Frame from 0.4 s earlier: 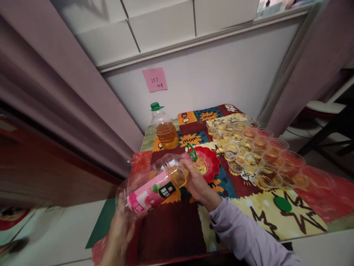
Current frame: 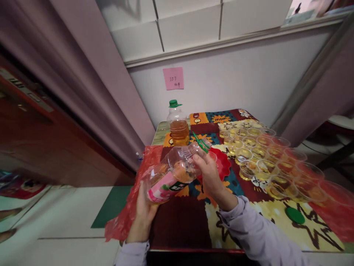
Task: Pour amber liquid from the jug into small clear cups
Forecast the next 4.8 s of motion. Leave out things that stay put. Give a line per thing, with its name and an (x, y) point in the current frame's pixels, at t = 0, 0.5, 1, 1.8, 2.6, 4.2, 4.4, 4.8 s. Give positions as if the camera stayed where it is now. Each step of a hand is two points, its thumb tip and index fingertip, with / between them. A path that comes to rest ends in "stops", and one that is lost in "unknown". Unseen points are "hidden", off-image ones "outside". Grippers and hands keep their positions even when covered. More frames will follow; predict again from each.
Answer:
clear jug with pink label and green handle: (173, 173) (168, 169) (159, 171) (157, 167) (158, 169) (155, 171) (155, 169) (154, 167)
small clear plastic cup: (213, 158) (213, 158) (213, 158) (213, 158) (213, 158) (203, 159) (204, 156) (249, 170)
left hand: (146, 177)/(156, 174) (177, 200)/(157, 166) (168, 190)/(159, 170) (172, 191)/(161, 174) (172, 192)/(161, 172) (166, 190)/(154, 170) (167, 188)/(154, 169) (169, 187)/(156, 168)
right hand: (192, 154)/(191, 150) (161, 165)/(168, 154) (179, 197)/(182, 179) (187, 207)/(186, 203) (212, 173)/(218, 169) (200, 161)/(204, 151) (202, 158)/(206, 147) (243, 174)/(244, 154)

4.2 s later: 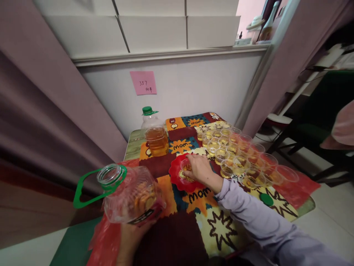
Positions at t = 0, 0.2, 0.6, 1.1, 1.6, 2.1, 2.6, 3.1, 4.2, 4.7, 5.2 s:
clear jug with pink label and green handle: (133, 195) (133, 193) (132, 191) (134, 191) (133, 193) (130, 193) (136, 191) (159, 157) (189, 156) hidden hidden
small clear plastic cup: (187, 168) (189, 165) (234, 173) (237, 180) (232, 176) (243, 184) (242, 184) (238, 185) stops
left hand: (151, 215)/(131, 195) (151, 213)/(132, 193) (154, 212)/(134, 192) (155, 214)/(136, 192) (154, 214)/(135, 193) (153, 212)/(136, 195) (157, 212)/(140, 197) (180, 183)/(157, 164) (199, 181)/(180, 156) unknown
right hand: (185, 171)/(187, 159) (187, 168)/(189, 155) (228, 178)/(226, 157) (233, 180)/(231, 160) (229, 181)/(227, 162) (241, 186)/(240, 168) (237, 185)/(241, 169) (224, 194)/(225, 174) (202, 180)/(204, 167) (197, 181)/(199, 168) (197, 181)/(199, 169)

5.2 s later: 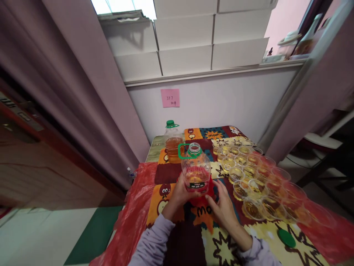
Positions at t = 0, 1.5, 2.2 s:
right hand: (208, 194)/(212, 182) (226, 161)/(247, 137) (250, 181)/(308, 169)

